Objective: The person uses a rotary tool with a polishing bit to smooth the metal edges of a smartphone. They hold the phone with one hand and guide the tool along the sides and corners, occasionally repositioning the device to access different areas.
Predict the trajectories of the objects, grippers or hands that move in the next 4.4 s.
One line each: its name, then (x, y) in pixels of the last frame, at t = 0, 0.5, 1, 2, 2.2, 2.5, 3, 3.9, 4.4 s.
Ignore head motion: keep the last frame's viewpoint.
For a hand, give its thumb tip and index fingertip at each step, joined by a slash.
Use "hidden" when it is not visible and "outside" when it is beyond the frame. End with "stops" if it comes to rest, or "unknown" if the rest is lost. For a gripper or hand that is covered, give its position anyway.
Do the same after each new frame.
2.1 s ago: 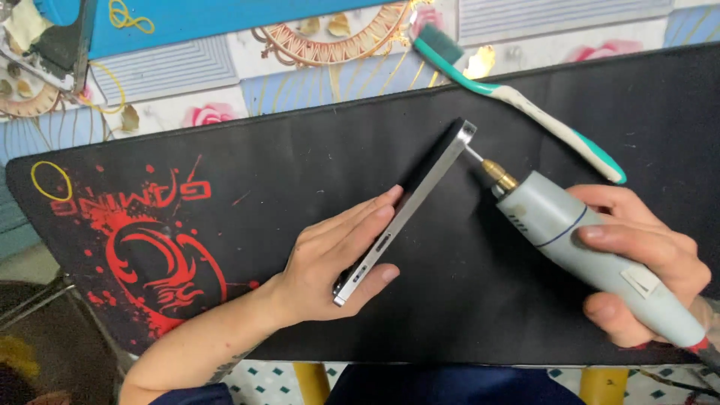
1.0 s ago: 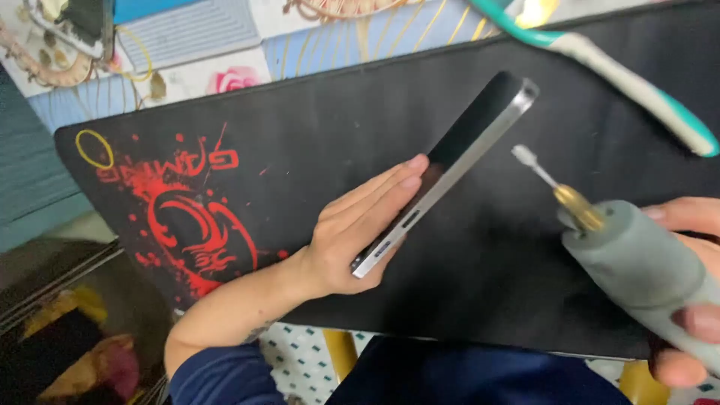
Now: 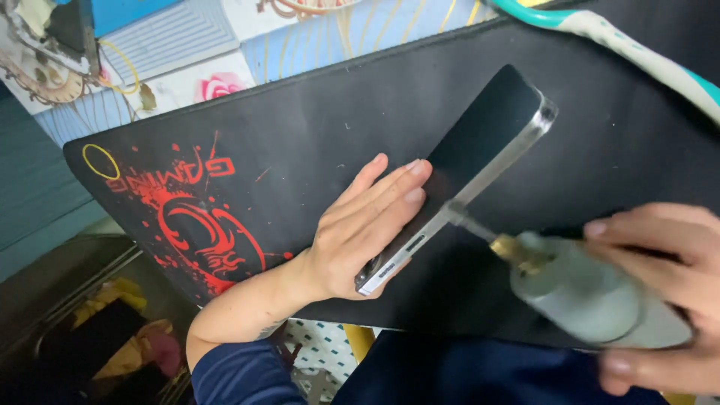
dark blue smartphone body with silver edges: (462, 180) (465, 187) (463, 200) (447, 295) (444, 253) (445, 243) (446, 216) stops
gray rotary polishing tool: (591, 295) (585, 299) (596, 278) (645, 356) (605, 328) (587, 325) (603, 296) (609, 286) (592, 295)
left hand: (418, 247)/(419, 192) (415, 252)/(420, 194) (419, 258)/(421, 198) (418, 279)/(420, 214) (418, 268)/(420, 205) (416, 263)/(418, 202) (412, 253)/(418, 193) stops
right hand: (607, 374)/(594, 240) (600, 379)/(583, 249) (602, 363)/(594, 237) outside/(620, 393) outside/(599, 363) (586, 392)/(575, 318) (597, 353)/(590, 258) (602, 351)/(595, 250) (591, 360)/(583, 257)

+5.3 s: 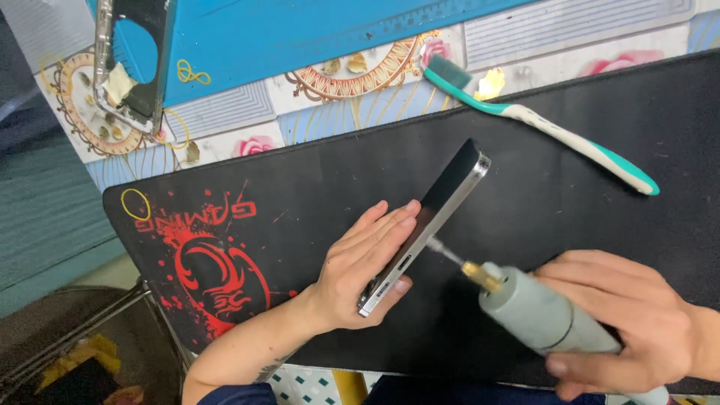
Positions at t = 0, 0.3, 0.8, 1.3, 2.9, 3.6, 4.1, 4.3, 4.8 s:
dark blue smartphone body with silver edges: (426, 226) (426, 230) (427, 228) (426, 229) (441, 236) stops
gray rotary polishing tool: (551, 321) (552, 320) (541, 327) (569, 307) outside outside outside outside outside
right hand: (555, 376)/(537, 288) (553, 366)/(537, 288) (549, 385)/(534, 293) (564, 363)/(548, 286) outside outside/(700, 338) outside/(712, 354) outside outside

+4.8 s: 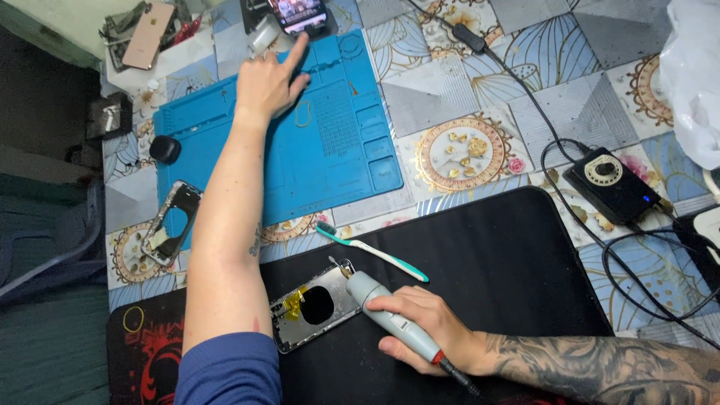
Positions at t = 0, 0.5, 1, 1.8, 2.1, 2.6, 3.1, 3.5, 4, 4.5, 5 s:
dark blue smartphone body with silver edges: (315, 306) (315, 306) (296, 318) (314, 293) (314, 293) (318, 294) (316, 294) (319, 295) stops
gray rotary polishing tool: (389, 313) (398, 300) (394, 307) (370, 333) (381, 340) (385, 336) (406, 316) (400, 313) (389, 330) (372, 340) (404, 337)
left hand: (310, 74)/(303, 33) (293, 276)/(279, 242) (285, 332)/(267, 322) (294, 315)/(296, 294) (292, 311)/(292, 292) (292, 318)/(297, 294) (294, 315)/(297, 292) (303, 316)/(301, 289) (301, 314)/(300, 288) (304, 321)/(304, 291) (310, 319)/(304, 285)
right hand: (379, 344)/(370, 305) (381, 324)/(382, 289) (387, 336)/(391, 291) (373, 372)/(363, 347) (382, 385)/(372, 356) (390, 381)/(375, 343) (400, 353)/(402, 320) (398, 356)/(392, 319) (386, 378)/(376, 338) (368, 376)/(360, 354) (401, 372)/(393, 309)

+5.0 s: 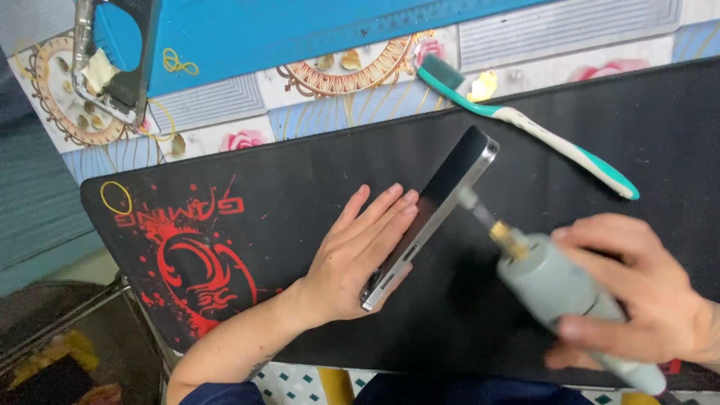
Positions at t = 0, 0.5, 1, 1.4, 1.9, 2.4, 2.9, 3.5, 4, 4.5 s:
dark blue smartphone body with silver edges: (431, 216) (428, 221) (435, 222) (436, 219) (431, 233) (434, 230) (432, 226) (428, 231) (434, 234) (467, 245)
gray rotary polishing tool: (574, 300) (528, 331) (583, 302) (574, 304) (550, 333) (546, 332) (551, 325) (554, 322) (548, 341) (578, 332)
left hand: (411, 257)/(410, 211) (398, 254)/(408, 214) (413, 275)/(412, 217) (409, 269)/(412, 216) (397, 267)/(409, 223) (414, 289)/(411, 223) (415, 269)/(411, 218) (413, 274)/(410, 220) (412, 274)/(412, 221) (428, 336)/(434, 238)
right hand: (559, 346)/(557, 251) (529, 398)/(510, 345) (561, 357)/(580, 333) (555, 343)/(557, 259) (525, 362)/(529, 341) (520, 363)/(522, 308) (528, 364)/(527, 335) (525, 352)/(533, 279) (518, 373)/(518, 361) (561, 366)/(556, 283)

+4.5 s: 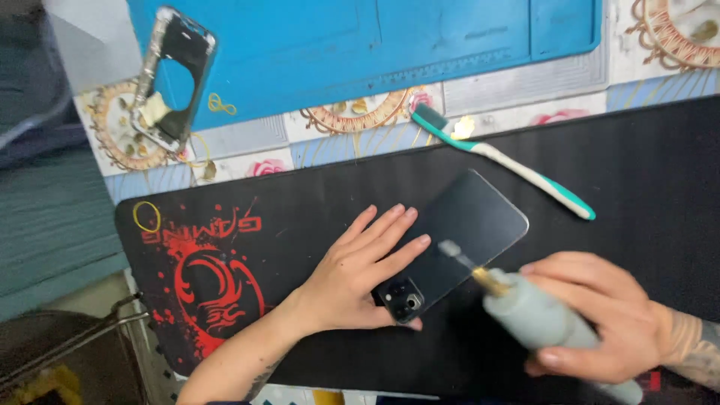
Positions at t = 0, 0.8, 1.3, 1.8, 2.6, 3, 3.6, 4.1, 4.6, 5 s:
dark blue smartphone body with silver edges: (452, 245) (485, 274) (485, 274) (485, 274) (443, 208) (439, 248) (440, 228) (436, 219) (456, 228) (452, 228)
gray rotary polishing tool: (551, 326) (680, 326) (685, 339) (670, 338) (587, 190) (547, 338) (539, 315) (570, 284) (553, 314) (568, 301)
right hand: (539, 358)/(531, 284) (649, 358)/(628, 312) (647, 367)/(642, 330) (626, 359)/(625, 329) (526, 211)/(494, 164) (533, 364)/(552, 360) (529, 349)/(538, 339) (554, 333)/(576, 305) (541, 350)/(551, 326) (544, 338)/(559, 311)

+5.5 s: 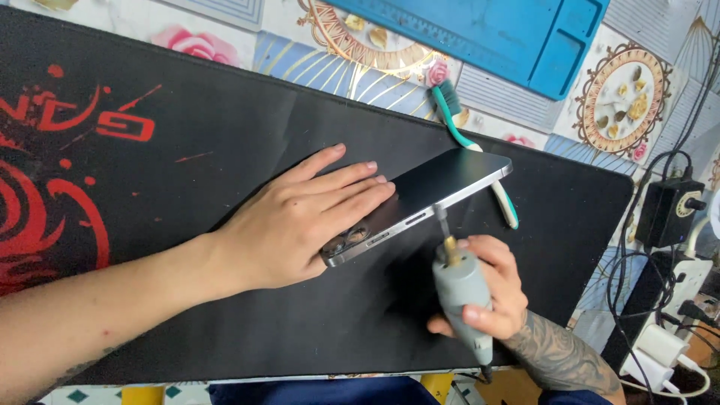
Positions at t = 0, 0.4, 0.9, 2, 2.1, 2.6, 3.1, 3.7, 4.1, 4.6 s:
dark blue smartphone body with silver edges: (422, 200) (418, 199) (415, 196) (408, 207) (403, 203) (399, 200) (393, 190) (396, 195) (407, 189) (405, 192)
gray rotary polishing tool: (464, 298) (471, 294) (488, 283) (439, 325) (442, 318) (426, 326) (420, 319) (430, 322) (435, 315) (431, 312)
left hand: (327, 227)/(388, 189) (325, 224)/(387, 190) (325, 224)/(385, 188) (347, 220)/(379, 195) (348, 217)/(375, 191) (346, 217)/(370, 189) (354, 219)/(368, 185) (349, 219)/(376, 190) (360, 212)/(381, 187) (364, 202)/(382, 187)
right hand: (437, 327)/(473, 306) (446, 318)/(484, 299) (447, 301)/(495, 288) (410, 353)/(438, 345) (412, 348)/(441, 337) (403, 347)/(424, 343) (396, 345)/(417, 338) (404, 350)/(426, 341) (420, 349)/(429, 344) (415, 340)/(428, 335)

